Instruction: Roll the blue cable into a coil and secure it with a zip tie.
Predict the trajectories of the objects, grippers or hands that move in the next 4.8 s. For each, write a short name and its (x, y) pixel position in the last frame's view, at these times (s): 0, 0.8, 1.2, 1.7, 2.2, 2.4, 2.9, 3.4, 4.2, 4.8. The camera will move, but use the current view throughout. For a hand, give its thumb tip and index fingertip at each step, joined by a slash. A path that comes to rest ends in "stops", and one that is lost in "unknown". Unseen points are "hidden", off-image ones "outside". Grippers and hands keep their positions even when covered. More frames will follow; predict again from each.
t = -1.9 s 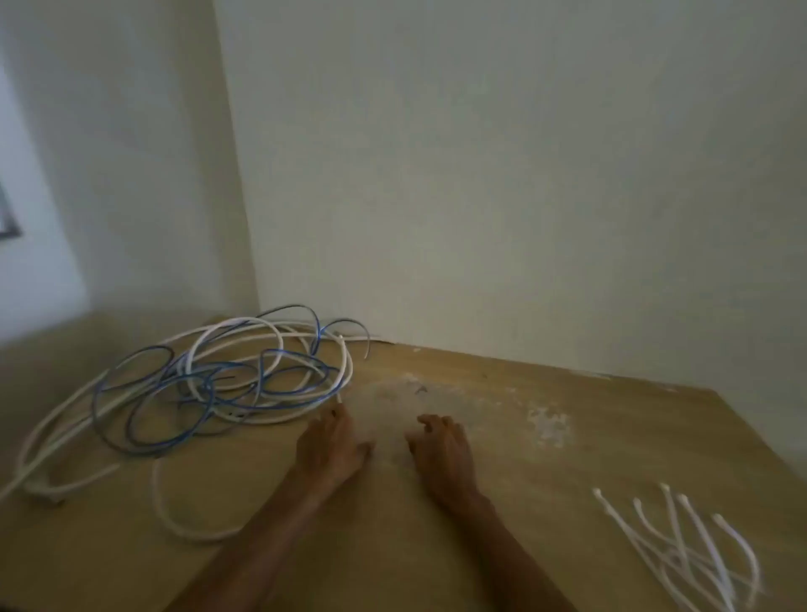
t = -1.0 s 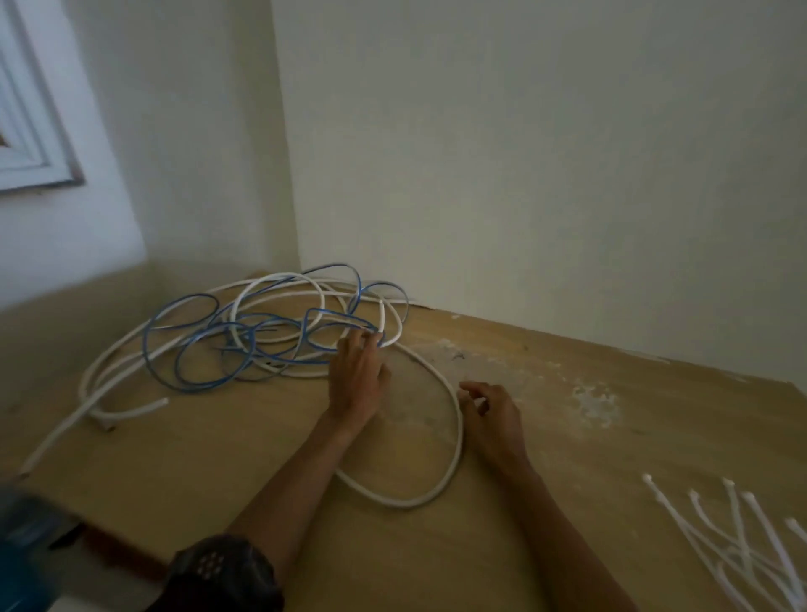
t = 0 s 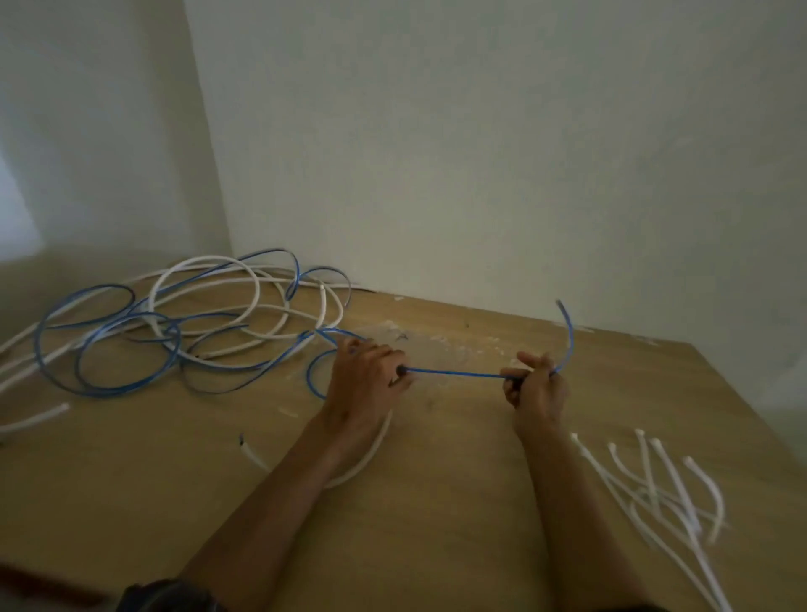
blue cable: (448, 372) (472, 302) (497, 342) (448, 344) (430, 399) (441, 387) (468, 372) (435, 384) (444, 400) (412, 386)
left hand: (413, 378)/(401, 379) (459, 318)/(464, 310) (458, 319)/(469, 313) (428, 331)/(437, 333) (416, 322)/(443, 299) (442, 320)/(419, 308) (463, 380)/(473, 394) (410, 349)/(396, 381) (414, 369)/(437, 392) (370, 335)/(369, 367)
right hand: (551, 360)/(518, 361) (483, 335)/(457, 357) (477, 337)/(459, 363) (461, 354)/(467, 378) (507, 368)/(500, 350) (507, 348)/(508, 334) (494, 359)/(487, 337) (465, 338)/(439, 335) (494, 330)/(489, 348) (429, 339)/(420, 349)

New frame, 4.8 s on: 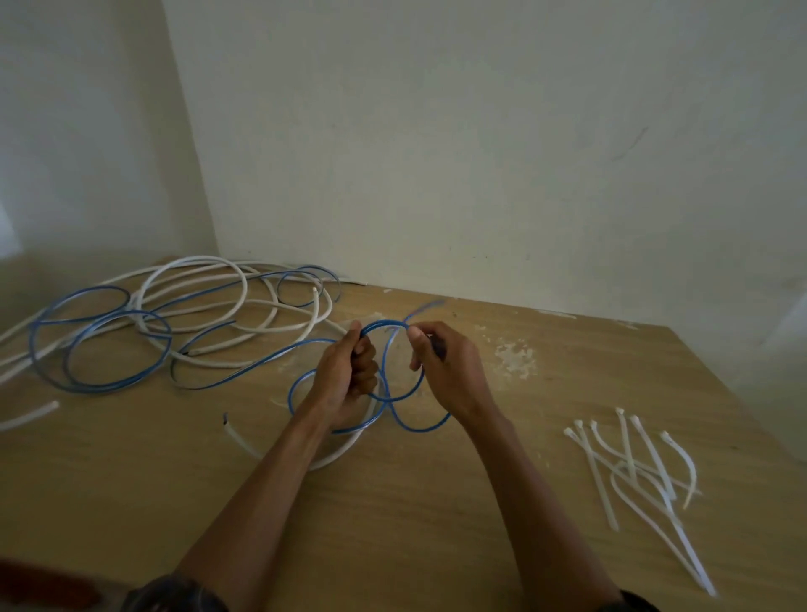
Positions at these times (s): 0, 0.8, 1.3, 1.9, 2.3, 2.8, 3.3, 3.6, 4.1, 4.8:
blue cable: (401, 372) (400, 370) (383, 355) (397, 342) (393, 344) (415, 373) (414, 383) (409, 380) (411, 389) (395, 361)
left hand: (359, 325)/(359, 356) (358, 327)/(350, 352) (319, 320)/(317, 340) (334, 324)/(335, 336) (365, 330)/(381, 346) (393, 338)/(389, 380) (395, 338)/(387, 377) (384, 333)/(374, 369) (400, 353)/(393, 381) (360, 326)/(359, 352)
right hand: (417, 326)/(408, 337) (414, 356)/(423, 331) (454, 333)/(441, 337) (477, 338)/(461, 349) (418, 352)/(417, 373) (433, 337)/(425, 330) (437, 330)/(437, 361) (427, 330)/(417, 355) (413, 350)/(413, 351) (431, 338)/(440, 345)

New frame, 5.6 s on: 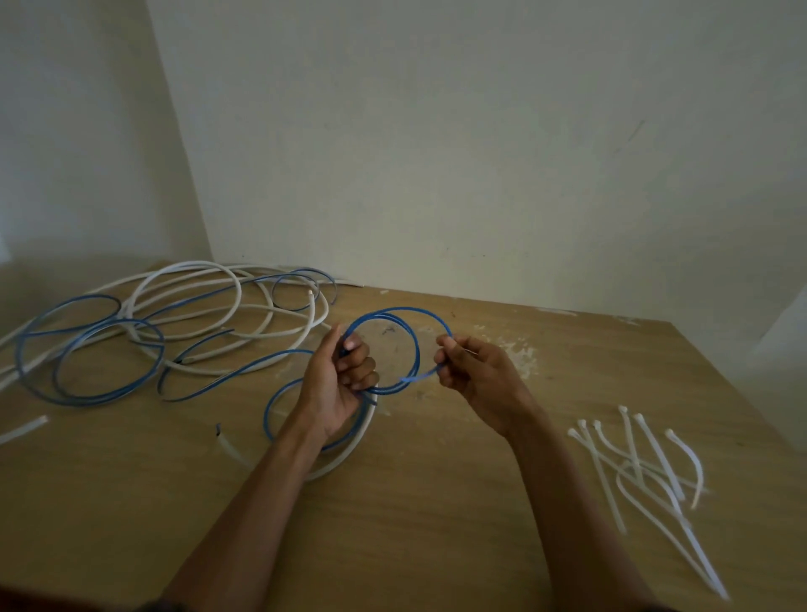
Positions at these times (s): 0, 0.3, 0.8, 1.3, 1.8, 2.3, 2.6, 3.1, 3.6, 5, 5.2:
blue cable: (391, 351) (389, 349) (368, 354) (363, 356) (361, 366) (390, 370) (415, 371) (442, 393) (462, 399) (439, 395) (433, 392)
white zip tie: (614, 467) (614, 467) (614, 467) (614, 467) (614, 467) (614, 467) (614, 467) (614, 467) hidden (422, 363) (410, 348)
left hand: (345, 326)/(351, 352) (353, 328)/(362, 350) (326, 333)/(341, 366) (315, 336)/(328, 374) (310, 337)/(333, 374) (351, 340)/(372, 364) (412, 357)/(405, 327) (435, 364)/(434, 401) (453, 377)/(443, 411) (413, 357)/(421, 380) (408, 357)/(423, 376)
right hand: (444, 346)/(434, 349) (412, 365)/(417, 366) (365, 395)/(371, 375) (380, 394)/(373, 386) (355, 412)/(354, 396) (392, 390)/(389, 392) (433, 382)/(428, 395) (453, 372)/(445, 382) (533, 406)/(537, 405) (448, 387)/(455, 374) (445, 394)/(451, 381)

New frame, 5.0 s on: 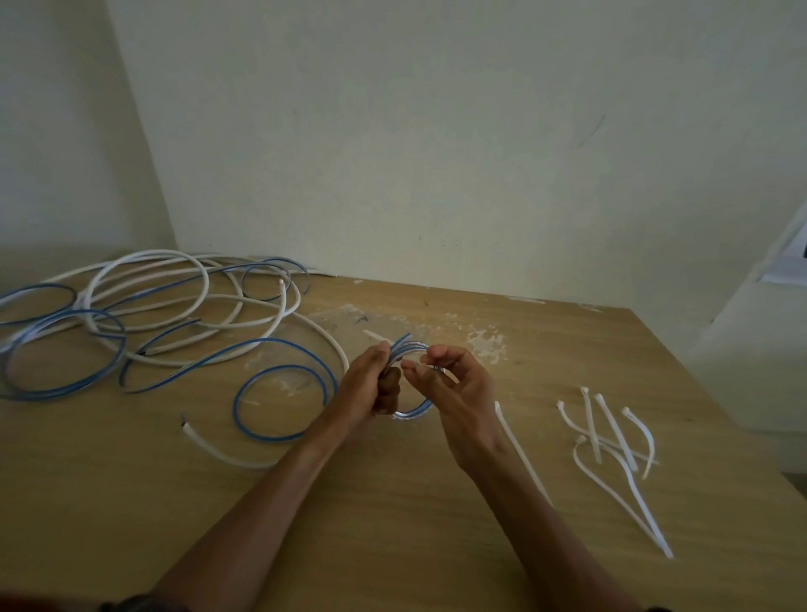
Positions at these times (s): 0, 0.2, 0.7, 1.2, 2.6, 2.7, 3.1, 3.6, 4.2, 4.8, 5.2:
blue cable: (410, 379) (404, 377) (400, 381) (389, 360) (393, 372) (390, 371) (411, 396) (403, 409) (411, 408) stops
white zip tie: (391, 347) (379, 333) (373, 330) (382, 344) (403, 372) (409, 364) (413, 363) (403, 368) (420, 353) (429, 373) (429, 372)
left hand: (385, 343)/(392, 365) (379, 343)/(394, 361) (384, 339)/(402, 342) (378, 335)/(389, 333) (361, 334)/(364, 361) (355, 340)/(349, 361) (397, 351)/(400, 366) (397, 364)/(404, 376) (419, 357)/(425, 343) (428, 366)/(432, 361) (425, 366)/(429, 362)
right hand: (417, 370)/(425, 358) (415, 377)/(421, 365) (414, 374)/(425, 363) (404, 380)/(417, 367) (432, 365)/(443, 373) (442, 359)/(453, 368) (417, 366)/(423, 364) (399, 387)/(402, 387) (431, 363)/(438, 350) (433, 359)/(439, 347) (436, 354)/(439, 347)

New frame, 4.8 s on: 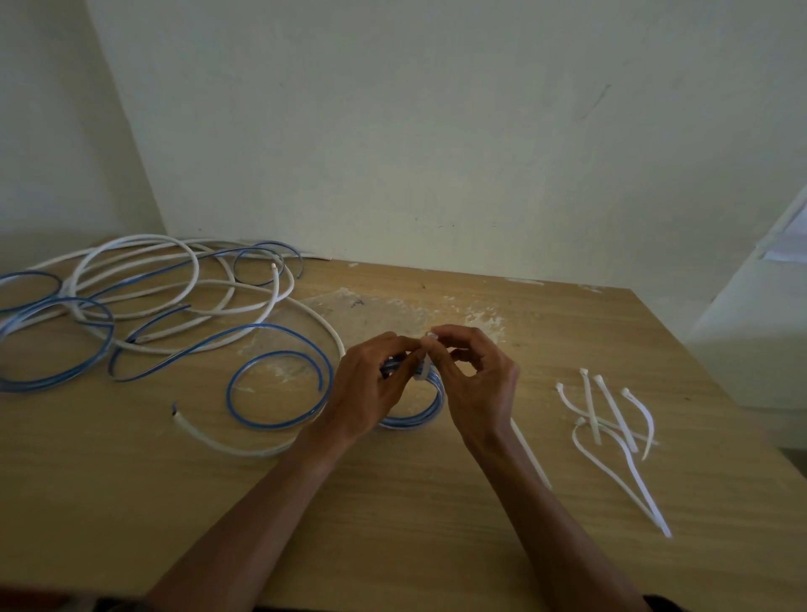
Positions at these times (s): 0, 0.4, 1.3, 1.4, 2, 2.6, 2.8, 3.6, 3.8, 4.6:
blue cable: (410, 394) (411, 393) (415, 404) (413, 409) (418, 420) (419, 421) (425, 420) (423, 402) (437, 413) (415, 401)
white zip tie: (425, 357) (425, 356) (419, 372) (419, 373) (429, 378) (440, 348) (451, 344) (449, 344) (462, 347) (429, 325)
left hand: (424, 351)/(429, 345) (422, 351)/(425, 346) (416, 346)/(435, 357) (414, 353)/(432, 361) (424, 358)/(435, 377) (426, 362)/(435, 384) (432, 366)/(440, 389) (435, 363)/(443, 352) (446, 365)/(452, 376) (392, 336)/(406, 351)
right hand: (429, 343)/(436, 330) (433, 338)/(436, 331) (429, 348)/(427, 347) (428, 349)/(424, 348) (436, 343)/(432, 344) (436, 342)/(433, 344) (449, 337)/(446, 340) (447, 341)/(445, 341) (459, 338)/(457, 342) (418, 363)/(413, 352)

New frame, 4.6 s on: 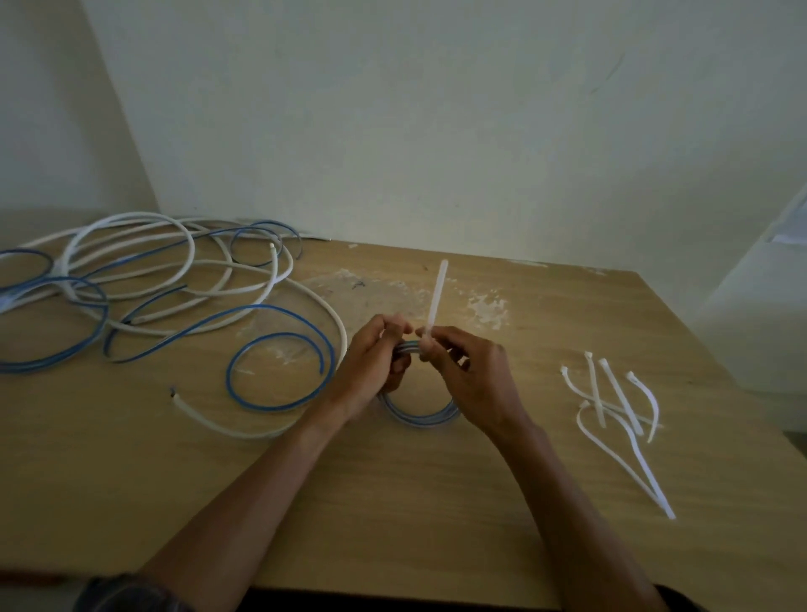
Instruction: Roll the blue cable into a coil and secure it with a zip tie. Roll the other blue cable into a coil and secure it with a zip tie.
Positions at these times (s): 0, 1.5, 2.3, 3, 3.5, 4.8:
blue cable: (420, 385) (584, 292) (581, 277) (556, 273) stops
blue cable: (257, 307) (257, 307) (257, 307) (257, 307) (257, 310) (368, 321)
white zip tie: (435, 307) (591, 272) (603, 275) stops
left hand: (396, 318)/(409, 334) (471, 325)/(461, 301) (473, 323)/(460, 301) (438, 336)/(436, 312) (303, 388)/(288, 389) (376, 280)/(373, 300)
right hand: (422, 346)/(417, 335) (578, 309)/(574, 301) (559, 303)/(569, 291) (468, 309)/(473, 295) (324, 345)/(321, 349) (403, 302)/(398, 310)

